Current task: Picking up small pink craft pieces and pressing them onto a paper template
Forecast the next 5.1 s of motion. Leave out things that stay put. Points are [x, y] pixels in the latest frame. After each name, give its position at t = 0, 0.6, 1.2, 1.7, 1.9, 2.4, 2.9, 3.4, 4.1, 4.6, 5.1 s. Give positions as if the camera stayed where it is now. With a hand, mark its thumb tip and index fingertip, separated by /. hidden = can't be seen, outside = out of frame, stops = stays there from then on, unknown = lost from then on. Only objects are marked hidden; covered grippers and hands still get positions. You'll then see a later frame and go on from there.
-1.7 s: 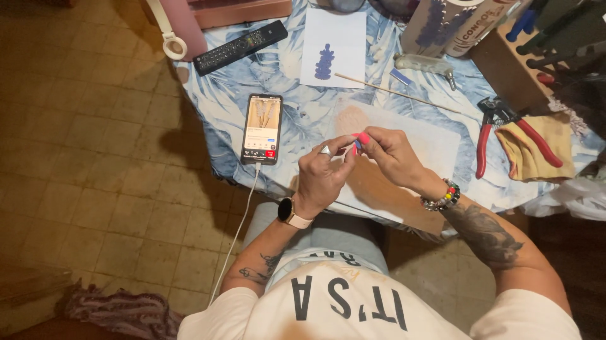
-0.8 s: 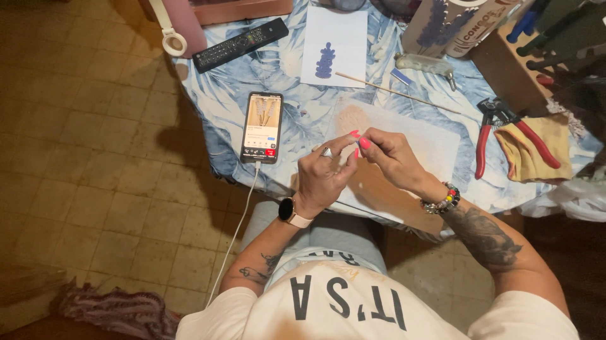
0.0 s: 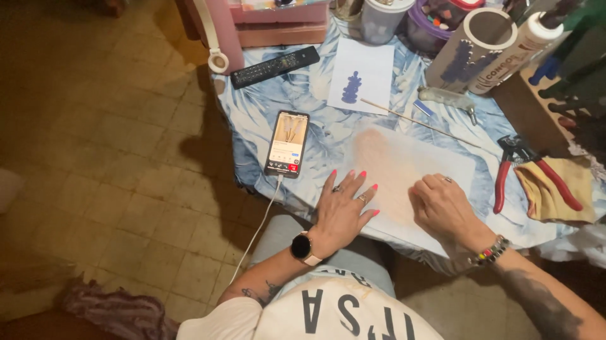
left hand: [378, 210]/[377, 191] [375, 212]/[374, 190] [375, 212]/[373, 191] [374, 210]/[372, 188] [374, 210]/[373, 189] [383, 178]/[388, 157] [385, 174]/[396, 162] [382, 175]/[391, 165] [385, 178]/[389, 166] [387, 180]/[389, 173] [378, 206]/[380, 190]
right hand: [414, 191]/[418, 196] [406, 200]/[410, 202] [387, 187]/[394, 188] [356, 151]/[364, 151] [397, 202]/[399, 194] [402, 172]/[402, 179] [398, 172]/[397, 181] [399, 172]/[396, 180] [399, 171]/[399, 182] [400, 169]/[397, 183] [409, 186]/[419, 191]

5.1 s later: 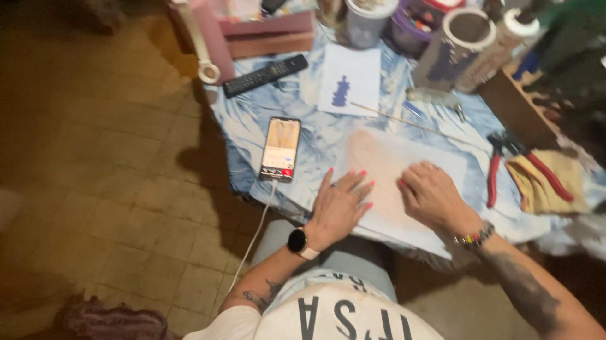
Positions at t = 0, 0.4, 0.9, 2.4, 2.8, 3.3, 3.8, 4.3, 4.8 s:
left hand: [370, 204]/[371, 189] [369, 204]/[370, 189] [369, 204]/[372, 186] [367, 202]/[369, 185] [371, 204]/[371, 187] [381, 187]/[388, 172] [376, 185]/[380, 178] [374, 212]/[373, 192] [373, 212]/[371, 191]
right hand: [400, 183]/[410, 187] [360, 150]/[370, 153] [401, 182]/[410, 187] [358, 154]/[365, 155] [449, 203]/[449, 203] [394, 172]/[396, 186] [388, 171]/[386, 186] [418, 202]/[424, 201] [361, 157]/[368, 157]

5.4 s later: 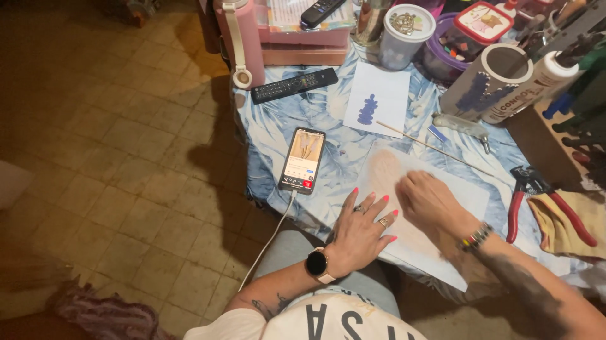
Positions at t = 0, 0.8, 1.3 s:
left hand: [396, 237]/[396, 216] [422, 226]/[427, 200] [399, 186]/[404, 162]
right hand: [400, 194]/[407, 194] [443, 203]/[447, 211] [405, 165]/[403, 181]

